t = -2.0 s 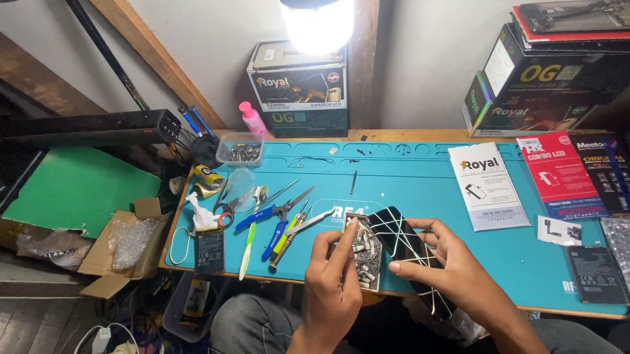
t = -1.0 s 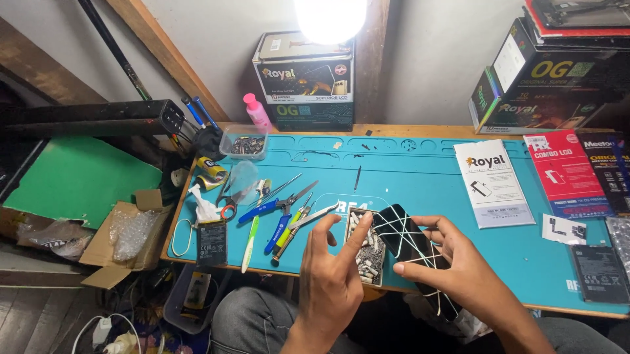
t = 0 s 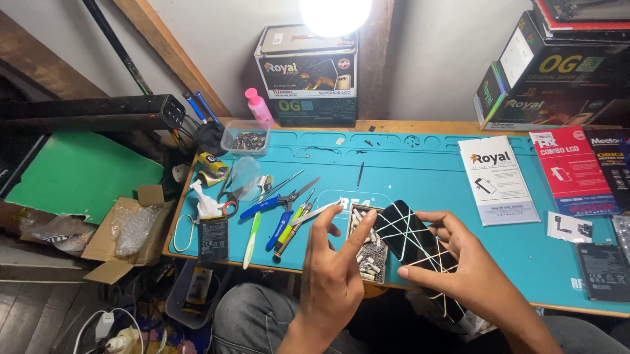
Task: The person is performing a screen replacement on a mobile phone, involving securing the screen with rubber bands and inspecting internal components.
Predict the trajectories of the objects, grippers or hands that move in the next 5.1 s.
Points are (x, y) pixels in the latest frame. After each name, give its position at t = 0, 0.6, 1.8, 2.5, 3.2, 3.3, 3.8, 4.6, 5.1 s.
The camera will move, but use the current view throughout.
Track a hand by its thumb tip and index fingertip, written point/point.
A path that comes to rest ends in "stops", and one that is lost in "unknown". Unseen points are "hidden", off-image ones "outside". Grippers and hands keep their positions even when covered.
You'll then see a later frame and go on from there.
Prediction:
black phone wrapped in rubber bands: (418, 253) (428, 243) (423, 248) (428, 241) (432, 238) (435, 238) (436, 237) (439, 253) (426, 243)
left hand: (344, 250)/(370, 212) (366, 257)/(365, 250) (355, 240)/(378, 210) (355, 242)/(382, 211) (388, 250)/(404, 209) (384, 247)/(397, 207) (388, 250)/(398, 212) (386, 260)/(394, 214) (382, 258)/(381, 213)
right hand: (400, 270)/(409, 219) (408, 253)/(424, 206) (405, 264)/(417, 213) (407, 263)/(428, 207) (410, 261)/(434, 205) (410, 262)/(437, 205) (415, 260)/(439, 203) (419, 262)/(424, 216) (406, 274)/(423, 210)

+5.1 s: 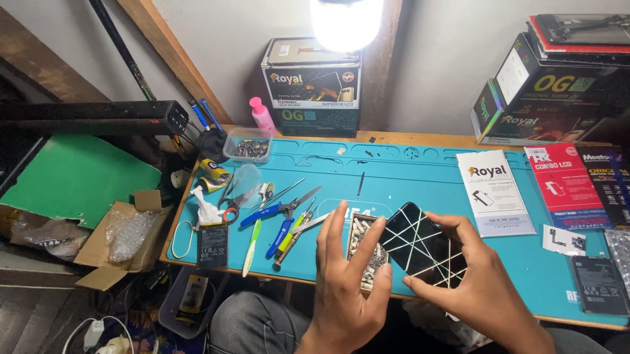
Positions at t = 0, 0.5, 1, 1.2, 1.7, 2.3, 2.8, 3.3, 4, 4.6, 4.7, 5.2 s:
black phone wrapped in rubber bands: (426, 253) (434, 251) (437, 259) (439, 262) (429, 256) (428, 254) (429, 249) (428, 248) (432, 247) (426, 238) (425, 236) (426, 241)
left hand: (385, 267)/(384, 222) (390, 266)/(390, 226) (392, 270)/(388, 225) (394, 270)/(392, 225) (371, 245)/(388, 226) (387, 245)/(390, 224) (398, 266)/(385, 220) (395, 263)/(377, 216) (411, 278)/(404, 230) (364, 272)/(371, 258) (364, 271)/(368, 263) (362, 249)/(364, 246)
right hand: (407, 283)/(424, 220) (413, 275)/(430, 218) (418, 274)/(426, 223) (419, 275)/(426, 224) (412, 286)/(422, 220) (410, 285)/(423, 218) (411, 274)/(426, 215) (411, 273)/(427, 213) (414, 261)/(426, 211) (406, 252)/(429, 208) (405, 252)/(431, 205) (406, 257)/(428, 211)

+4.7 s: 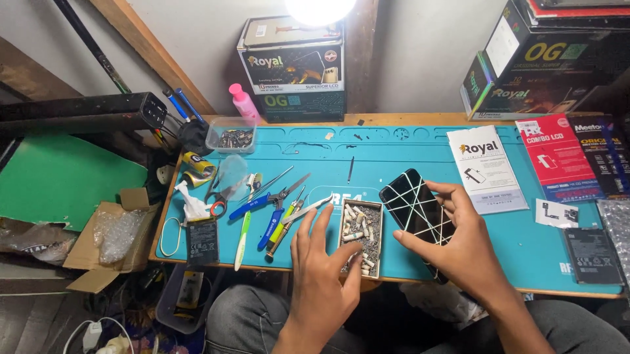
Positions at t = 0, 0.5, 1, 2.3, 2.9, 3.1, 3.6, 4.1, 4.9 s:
black phone wrapped in rubber bands: (418, 218) (420, 223) (421, 230) (441, 220) (438, 217) (427, 218) (418, 226) (425, 229) (425, 232)
crumpled white tissue: (194, 204) (194, 204) (194, 204) (194, 204) (194, 204) (195, 202) (255, 198) (383, 214) (390, 210)
left hand: (358, 258)/(362, 249) (355, 235)/(357, 233) (374, 233)/(383, 204) (383, 237)/(362, 253) (184, 208)/(174, 200) (194, 196)/(196, 204) (257, 197)/(259, 183) (373, 228)/(397, 209) (371, 220)/(388, 204)
right hand: (398, 235)/(423, 187) (400, 240)/(420, 193) (397, 246)/(414, 197) (422, 225)/(444, 185) (417, 228)/(444, 183) (403, 234)/(433, 180) (398, 241)/(420, 190) (395, 251)/(420, 194) (397, 252)/(418, 197)

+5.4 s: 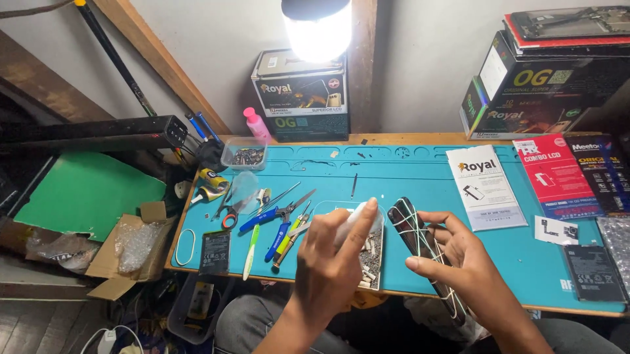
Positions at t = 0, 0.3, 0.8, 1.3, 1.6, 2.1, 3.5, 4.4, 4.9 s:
black phone wrapped in rubber bands: (426, 257) (426, 257) (422, 254) (417, 252) (416, 253) (417, 255) (419, 244) (424, 274) (433, 262)
crumpled white tissue: (356, 222) (349, 215) (367, 223) (374, 227) (372, 226) (375, 220) (359, 225) (356, 234) (345, 220)
left hand: (345, 224)/(372, 205) (344, 231)/(349, 204) (378, 227)/(389, 224) (384, 227)/(393, 214) (380, 216)/(387, 225) (380, 206)/(394, 212) (348, 226)/(361, 203) (392, 219)/(398, 211) (362, 215)/(364, 191)
right hand: (408, 257)/(410, 221) (409, 258)/(412, 220) (403, 264)/(411, 219) (397, 268)/(416, 218) (395, 267)/(412, 220) (399, 259)/(406, 222) (391, 270)/(426, 209) (411, 266)/(394, 238) (439, 247)/(400, 239)

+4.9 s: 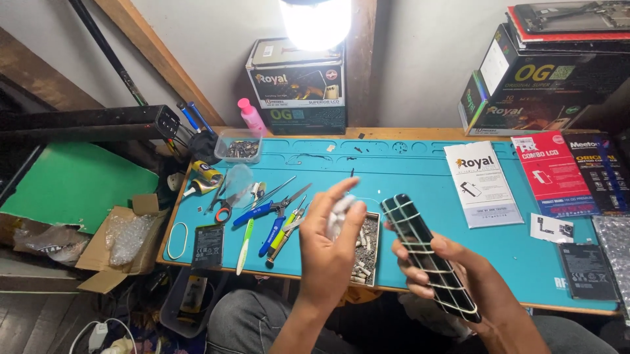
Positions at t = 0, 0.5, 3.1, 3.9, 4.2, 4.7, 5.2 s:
black phone wrapped in rubber bands: (428, 256) (456, 224) hidden (432, 279) (446, 257) (509, 170) outside
crumpled white tissue: (340, 213) (200, 208) (190, 207) stops
thin black strip: (351, 173) (351, 173) (351, 173) (351, 173) (351, 173) (349, 167) (449, 307)
left hand: (358, 209)/(359, 184) (196, 219)/(207, 205) (189, 342)/(198, 337) (404, 263)/(423, 244) (387, 243)/(401, 223) (350, 178)/(342, 184) (441, 310)/(442, 313)
right hand: (434, 241)/(395, 233) (458, 203)/(433, 198) unknown

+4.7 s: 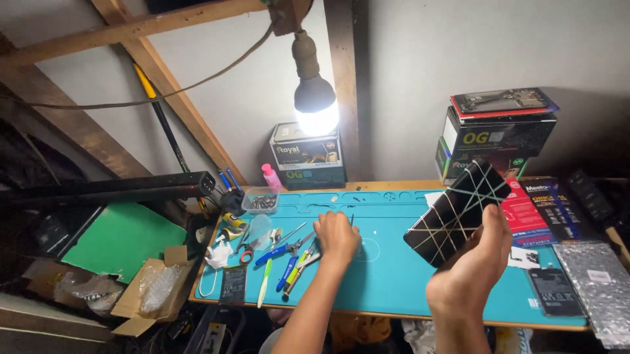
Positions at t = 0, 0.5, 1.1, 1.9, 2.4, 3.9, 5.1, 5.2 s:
black phone wrapped in rubber bands: (457, 213) (560, 248) (513, 251) (416, 257) (431, 274) (425, 272) (424, 277) (423, 279)
thin black strip: (351, 220) (450, 341) hidden hidden hidden hidden hidden hidden
left hand: (353, 229)/(347, 235) (438, 343)/(439, 346) outside (387, 251)/(398, 242) (401, 239)/(405, 215) (386, 234)/(401, 240) (395, 230)/(396, 242) (387, 228)/(394, 244)
right hand: (496, 214)/(494, 207) (602, 237)/(579, 235) (542, 243)/(532, 241) (440, 251)/(431, 236) (436, 270)/(421, 245) (439, 275)/(430, 258) (440, 282)/(433, 263) (440, 285)/(433, 265)

